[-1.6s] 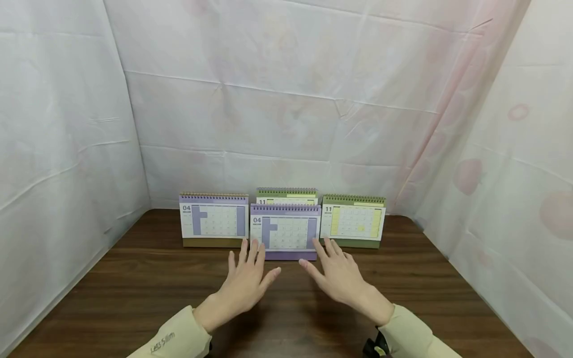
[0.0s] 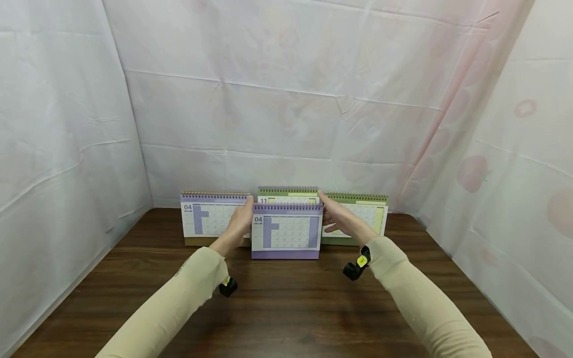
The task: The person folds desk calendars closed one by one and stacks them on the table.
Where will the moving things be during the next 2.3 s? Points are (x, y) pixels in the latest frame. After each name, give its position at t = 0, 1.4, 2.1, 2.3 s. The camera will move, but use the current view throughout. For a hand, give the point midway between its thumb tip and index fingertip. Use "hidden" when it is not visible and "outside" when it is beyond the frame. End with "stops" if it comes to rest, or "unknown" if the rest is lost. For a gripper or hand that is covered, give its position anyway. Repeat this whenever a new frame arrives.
right hand: (318, 203) (327, 203) (322, 188) (323, 186)

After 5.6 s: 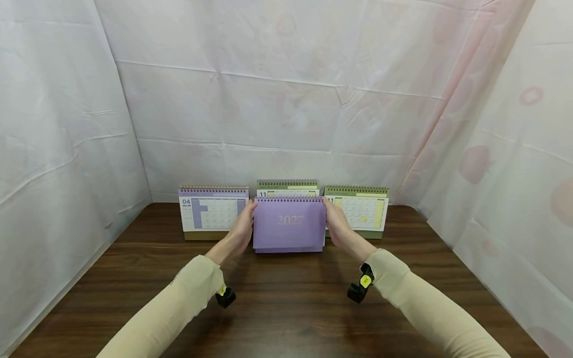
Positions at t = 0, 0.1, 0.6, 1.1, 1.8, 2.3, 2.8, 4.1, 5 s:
purple desk calendar: (289, 225) (289, 225) (289, 225) (288, 224) (286, 226) (284, 228) (283, 229) (272, 234) (251, 234)
left hand: (250, 202) (250, 202) (249, 206) (247, 205) (243, 206) (240, 206) (238, 206) (228, 209) (206, 208)
right hand: (318, 202) (320, 203) (322, 204) (321, 205) (323, 205) (319, 206) (318, 206) (308, 215) (286, 224)

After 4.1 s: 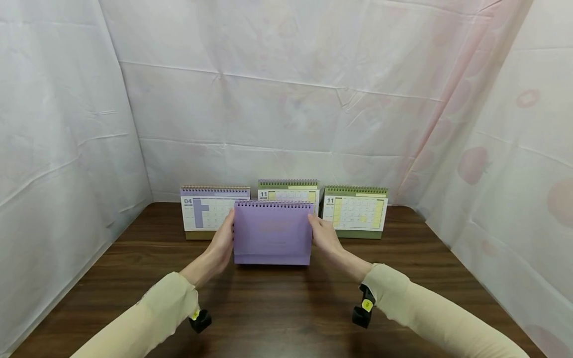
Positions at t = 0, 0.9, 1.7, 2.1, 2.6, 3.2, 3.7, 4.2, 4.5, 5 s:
purple desk calendar: (273, 234) (253, 233) (220, 245) (213, 254) (210, 260) (209, 266) (208, 271) (209, 274) stops
left hand: (230, 209) (208, 208) (193, 210) (187, 216) (186, 224) (185, 229) (187, 233) (187, 237) unknown
right hand: (308, 215) (287, 223) (260, 233) (254, 239) (250, 243) (248, 245) (248, 249) stops

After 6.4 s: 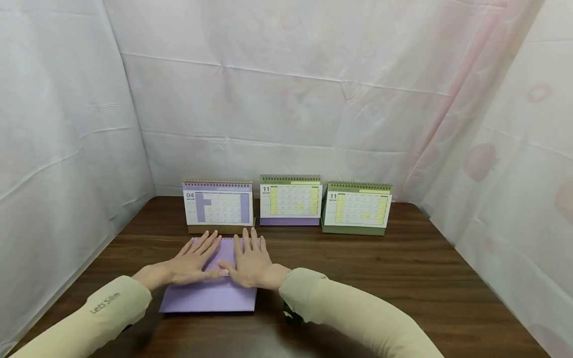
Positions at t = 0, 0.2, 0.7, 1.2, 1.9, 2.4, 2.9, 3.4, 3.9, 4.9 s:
purple desk calendar: (215, 274) (214, 274) (216, 276) (215, 276) (216, 276) (215, 275) (216, 275) (217, 275) (212, 276) (189, 278)
left hand: (218, 256) (218, 263) (218, 271) (217, 274) (218, 274) (218, 271) (194, 246) (187, 249) (182, 247) (163, 242)
right hand: (224, 249) (221, 254) (220, 260) unknown

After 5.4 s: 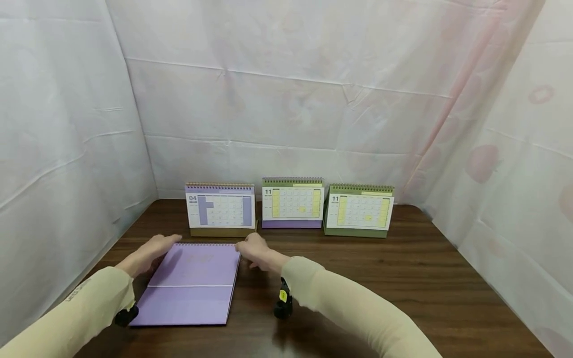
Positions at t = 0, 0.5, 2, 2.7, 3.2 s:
left hand: (167, 233) (178, 183) (174, 176) (181, 170) unknown
right hand: (238, 247) (252, 187) (253, 175) (252, 169) unknown

